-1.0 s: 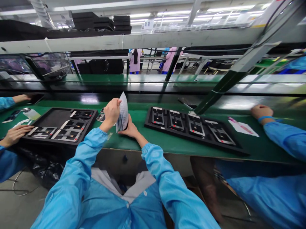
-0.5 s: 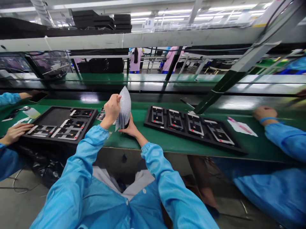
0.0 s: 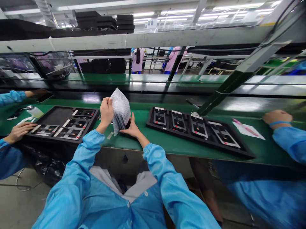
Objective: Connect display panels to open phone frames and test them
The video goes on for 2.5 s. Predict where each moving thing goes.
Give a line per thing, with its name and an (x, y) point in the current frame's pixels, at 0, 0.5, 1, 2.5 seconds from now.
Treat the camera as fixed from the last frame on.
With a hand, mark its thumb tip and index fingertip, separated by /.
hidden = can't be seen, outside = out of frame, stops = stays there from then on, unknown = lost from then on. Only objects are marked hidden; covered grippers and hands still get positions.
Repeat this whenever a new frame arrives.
bubble wrap sheets: (120, 107) (122, 106) (122, 105) (122, 94)
left hand: (111, 100)/(112, 102) (117, 104)/(117, 107) (119, 106)/(118, 109) (107, 87)/(111, 93)
right hand: (119, 132)/(133, 112) (117, 131)/(128, 111) (116, 131)/(127, 112) (111, 130)/(128, 112)

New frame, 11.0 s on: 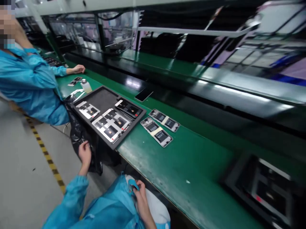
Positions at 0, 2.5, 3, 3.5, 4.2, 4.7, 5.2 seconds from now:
open phone frame with tape: (156, 132) (156, 132) (156, 132) (156, 132) (153, 140) (156, 158) (157, 158)
phone display panel: (274, 191) (274, 191) (274, 191) (274, 191) (282, 192) outside (161, 195)

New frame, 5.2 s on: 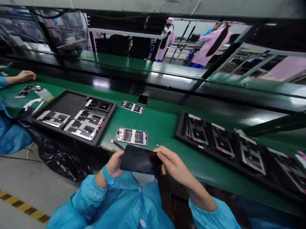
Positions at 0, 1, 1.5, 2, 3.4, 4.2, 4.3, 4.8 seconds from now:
phone display panel: (141, 160) (153, 139) stops
left hand: (128, 150)/(137, 150) (132, 132)/(131, 134) (127, 144)/(124, 129) (125, 143)/(125, 134) (128, 142)/(135, 126) (129, 143)/(129, 126) (128, 143)/(129, 126) (127, 141)/(131, 127)
right hand: (156, 153)/(152, 156) (131, 140)/(129, 133) (131, 133)/(128, 132) (130, 134)/(128, 134) (156, 149)/(153, 131) (169, 151)/(172, 140) (166, 153)/(172, 139) (167, 152)/(175, 137)

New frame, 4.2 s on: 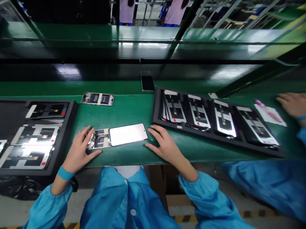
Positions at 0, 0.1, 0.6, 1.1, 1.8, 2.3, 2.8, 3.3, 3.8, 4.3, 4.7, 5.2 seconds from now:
open phone frame with tape: (104, 138) (104, 138) (105, 138) (105, 137) (104, 138) (102, 140) (102, 147) (102, 147) (102, 147) (102, 147) (102, 149) (96, 152)
phone display panel: (128, 134) (128, 134) (128, 134) (128, 134) (128, 134) (128, 134) (119, 131) (56, 112) (51, 116) (47, 119) stops
phone display panel: (198, 111) (198, 111) (198, 111) (198, 111) (198, 111) (198, 111) (198, 111) (198, 111) (198, 111) (201, 111) (207, 106) (123, 146)
left hand: (100, 149)/(95, 128) (100, 148)/(95, 128) (98, 147)/(98, 129) (97, 146)/(99, 129) (100, 149)/(103, 130) (98, 144)/(99, 136) (97, 144)/(96, 142) (43, 110)/(38, 104) unknown
right hand: (146, 143)/(147, 130) (144, 145)/(146, 129) (144, 145)/(150, 126) (144, 144)/(149, 126) (144, 144)/(149, 126) (144, 144)/(148, 126) (130, 136)/(126, 129) (123, 129)/(120, 115) (203, 112)/(214, 106) (195, 112)/(198, 112) (230, 114)/(216, 112) (133, 132)/(137, 136)

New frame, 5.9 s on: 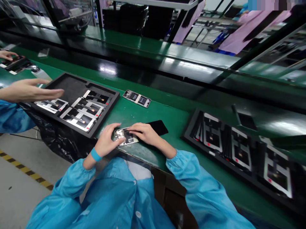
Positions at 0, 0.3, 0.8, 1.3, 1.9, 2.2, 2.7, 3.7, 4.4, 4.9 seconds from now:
open phone frame with tape: (127, 135) (127, 135) (127, 135) (127, 135) (129, 134) (130, 134) (132, 133) (140, 137) (134, 134) (131, 133)
phone display panel: (153, 129) (155, 128) (156, 128) (156, 128) (156, 130) (152, 133) (154, 133) (162, 139) (160, 137) (158, 135)
left hand: (126, 138)/(123, 127) (123, 147)/(123, 126) (121, 146)/(123, 133) (121, 146)/(123, 134) (119, 144)/(123, 132) (119, 144)/(122, 133) (120, 140)/(123, 127) (143, 145)/(147, 124) unknown
right hand: (130, 132)/(125, 130) (130, 134)/(127, 132) (130, 134)/(128, 133) (130, 134)/(128, 133) (136, 137)/(134, 124) (147, 144)/(145, 120) (151, 140)/(148, 122) (148, 147)/(159, 125) unknown

